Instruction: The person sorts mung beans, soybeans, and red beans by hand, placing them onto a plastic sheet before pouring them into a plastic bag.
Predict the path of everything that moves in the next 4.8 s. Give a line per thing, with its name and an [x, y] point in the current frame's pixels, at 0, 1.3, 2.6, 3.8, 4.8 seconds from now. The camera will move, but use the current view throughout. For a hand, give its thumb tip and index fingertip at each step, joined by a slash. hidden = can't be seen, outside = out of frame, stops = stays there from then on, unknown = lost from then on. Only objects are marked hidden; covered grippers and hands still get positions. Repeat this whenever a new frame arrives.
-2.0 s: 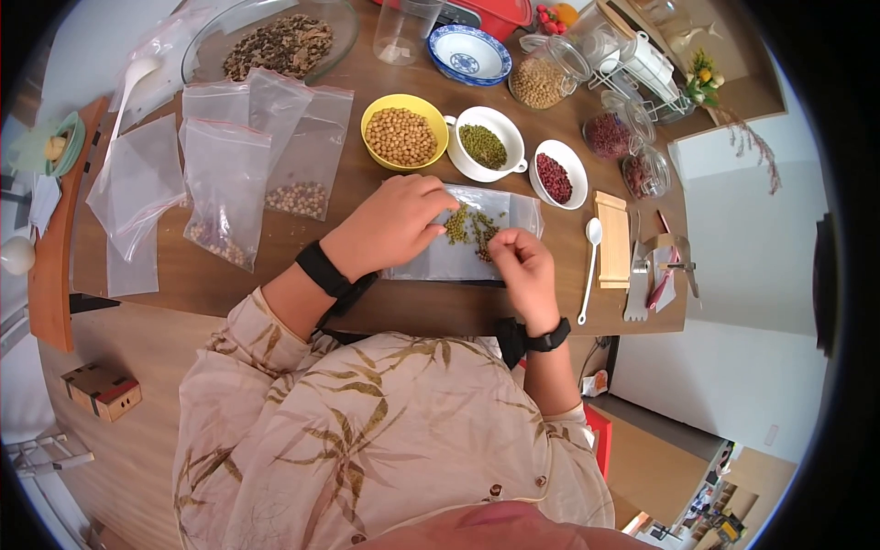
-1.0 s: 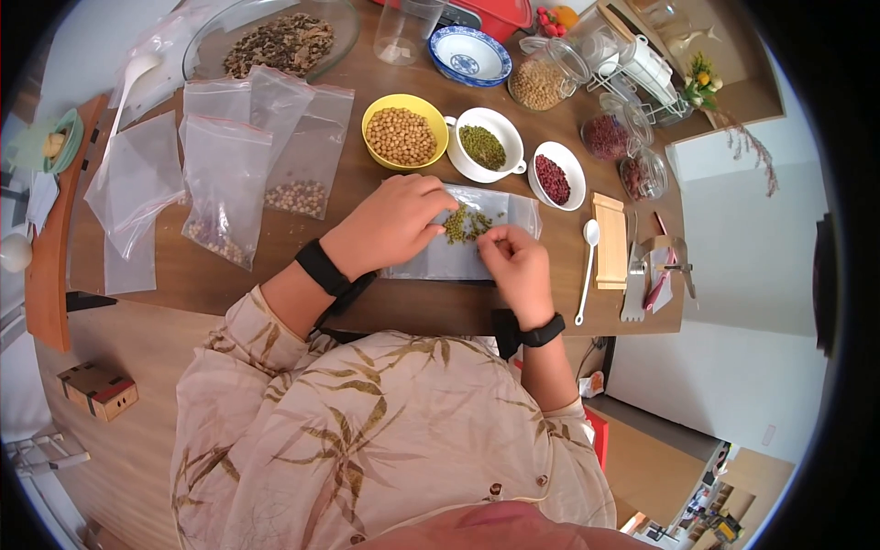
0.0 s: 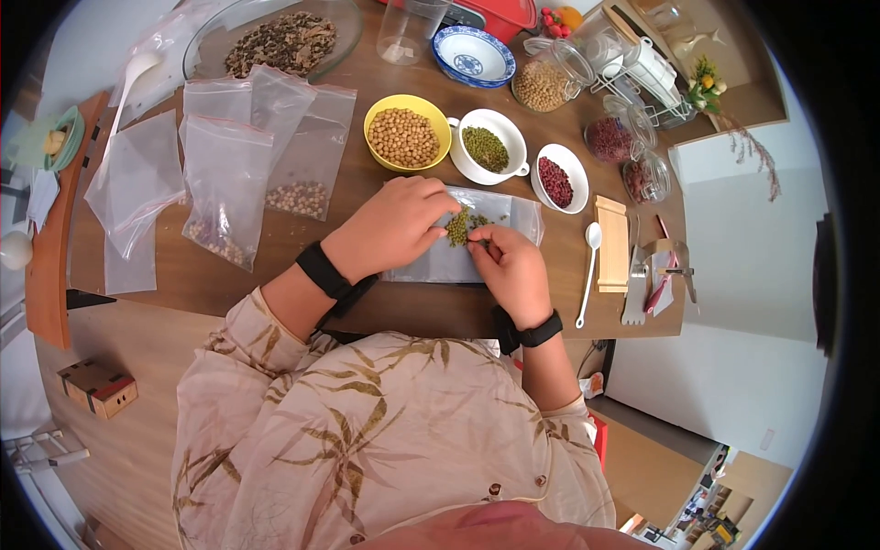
right hand: [474, 248]/[475, 238] [476, 238]/[479, 230] [582, 162]/[570, 145] [474, 91]/[467, 92] [455, 93]/[457, 95]

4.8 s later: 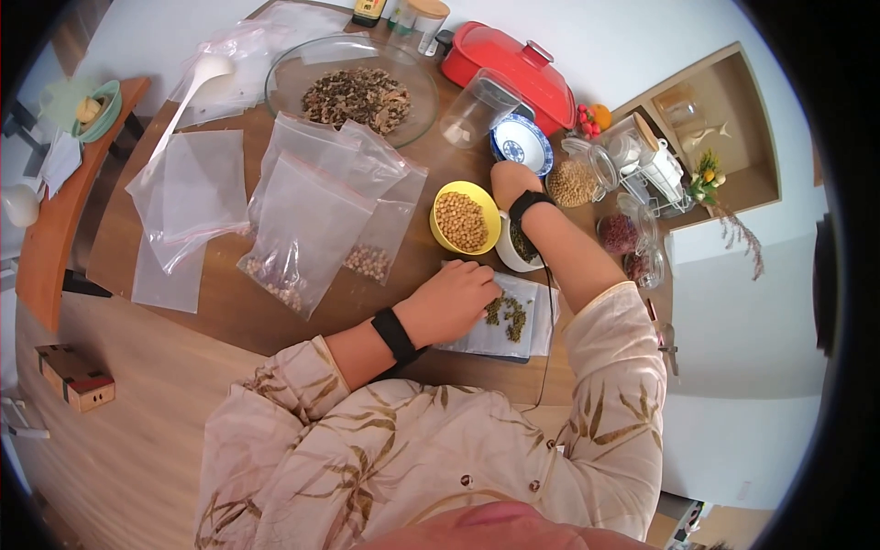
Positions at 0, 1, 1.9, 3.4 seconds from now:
left hand: [481, 314]/[495, 297] [481, 314]/[494, 297] [480, 314]/[495, 297] [506, 332]/[520, 323]
right hand: [500, 182]/[500, 183] [497, 204]/[515, 207] [502, 204]/[507, 205] [579, 336]/[576, 327]

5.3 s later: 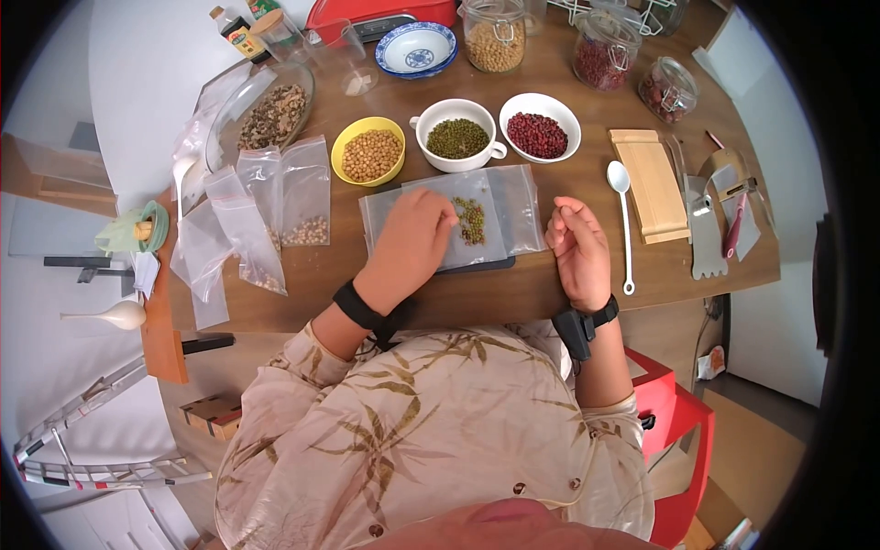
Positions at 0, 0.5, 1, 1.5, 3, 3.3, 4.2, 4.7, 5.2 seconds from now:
left hand: [451, 220]/[448, 213] [389, 186]/[389, 182] [380, 189]/[388, 177] [392, 189]/[401, 182] stops
right hand: [567, 211]/[556, 200] [518, 243]/[513, 229] [484, 234]/[482, 228] [484, 233]/[486, 231] [475, 245]/[478, 238] [480, 237]/[482, 234] [477, 247]/[475, 238] [482, 237]/[480, 234] [464, 243]/[468, 237]

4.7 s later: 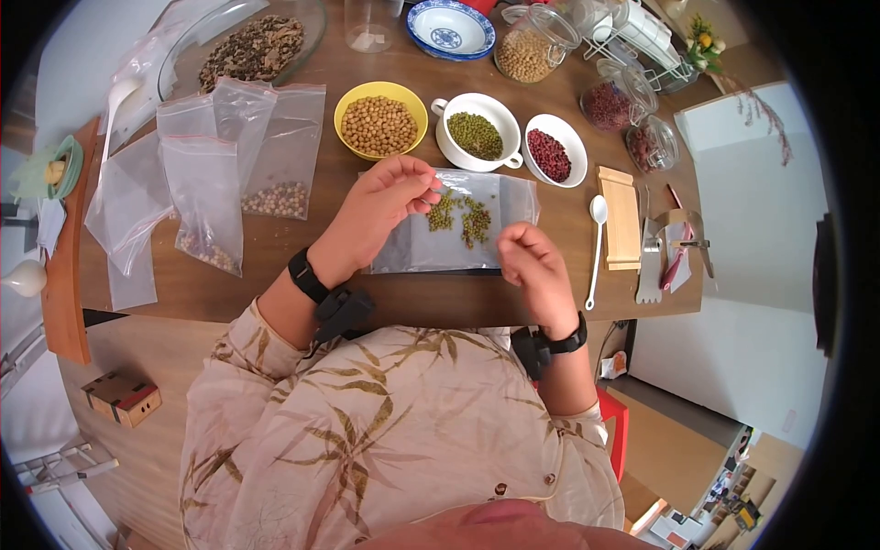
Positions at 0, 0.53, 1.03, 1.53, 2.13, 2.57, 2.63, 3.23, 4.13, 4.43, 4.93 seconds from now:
right hand: [500, 247]/[496, 243] [473, 247]/[478, 242] [484, 241]/[487, 242] [509, 242]/[501, 230] [469, 234]/[470, 227] [472, 230]/[472, 224] [479, 225]/[476, 221] [464, 238]/[464, 226] [479, 231]/[480, 223] [475, 226]/[478, 225] [509, 216]/[499, 219]

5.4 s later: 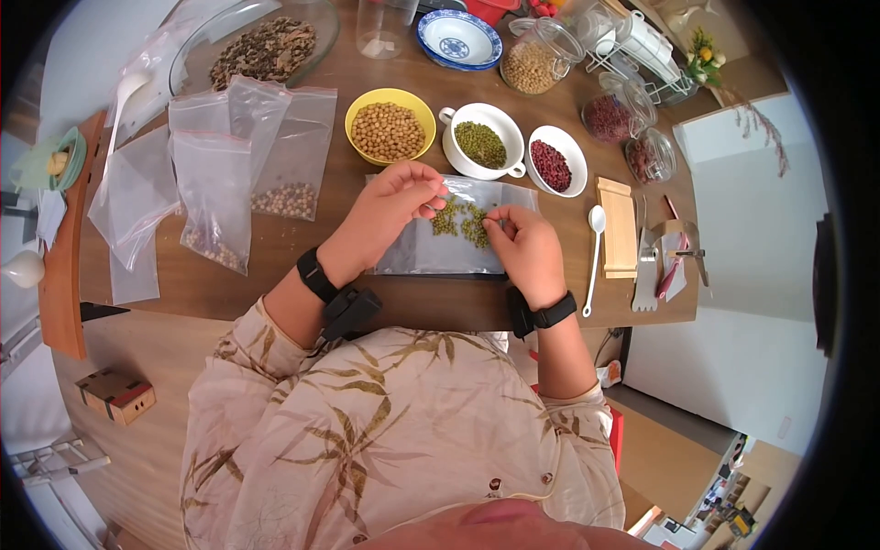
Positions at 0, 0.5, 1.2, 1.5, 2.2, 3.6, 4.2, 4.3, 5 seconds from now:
flat clear plastic sheet: [454, 227] [454, 227] [454, 227] [454, 227] [454, 227] [465, 228] [492, 193] [502, 177] [510, 172]
small pile of mung beans: [461, 221] [461, 221] [461, 221] [461, 221] [461, 221] [461, 220] [494, 191] [503, 178] hidden
left hand: [432, 181]/[441, 180] [432, 187]/[443, 182] [467, 231]/[496, 221] [452, 205]/[472, 191] [429, 181]/[438, 172] [394, 245]/[380, 209] [429, 186]/[425, 145] [444, 163]/[442, 130] [423, 149]/[430, 134]
right hand: [490, 226]/[493, 222] [532, 219]/[523, 216] [503, 211]/[468, 210] [599, 165]/[570, 145] [552, 235]/[552, 221] [512, 263]/[517, 265] [546, 240]/[552, 241] [555, 223]/[560, 223] [578, 199]/[580, 196]

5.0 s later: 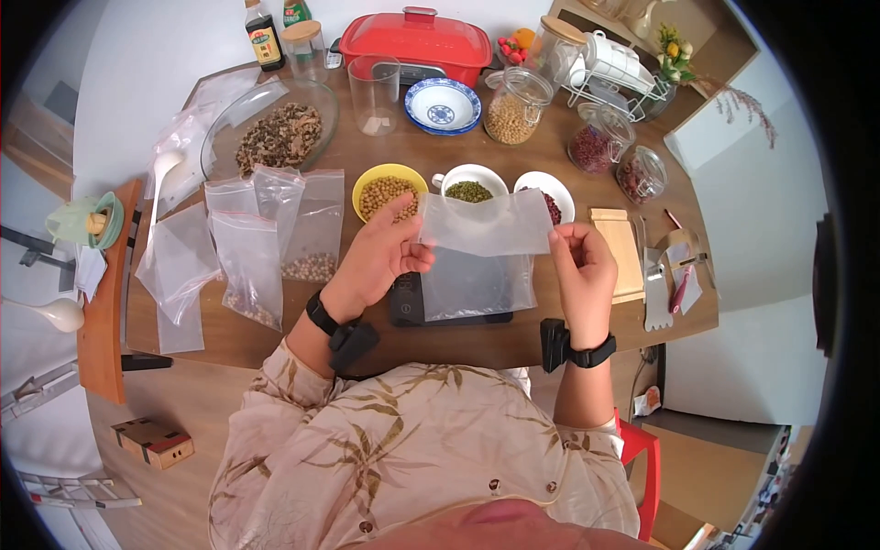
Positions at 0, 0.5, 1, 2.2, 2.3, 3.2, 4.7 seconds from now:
flat clear plastic sheet: [484, 224] [474, 284] [456, 298] stops
zip bag of mixed beans: [249, 265] [249, 265] [249, 265] [391, 253] [493, 256] [521, 262] [516, 262]
left hand: [413, 216]/[422, 201] [417, 318]/[426, 295] [400, 310]/[396, 276] [352, 300]/[375, 279] [436, 278]/[458, 268] [461, 268]/[457, 258] [443, 279]/[444, 274]
right hand: [554, 235]/[556, 232] [523, 316]/[528, 307] [538, 301]/[535, 294] [528, 338]/[519, 313] [503, 349]/[491, 314] [556, 298]/[556, 278] [572, 285]/[571, 270]

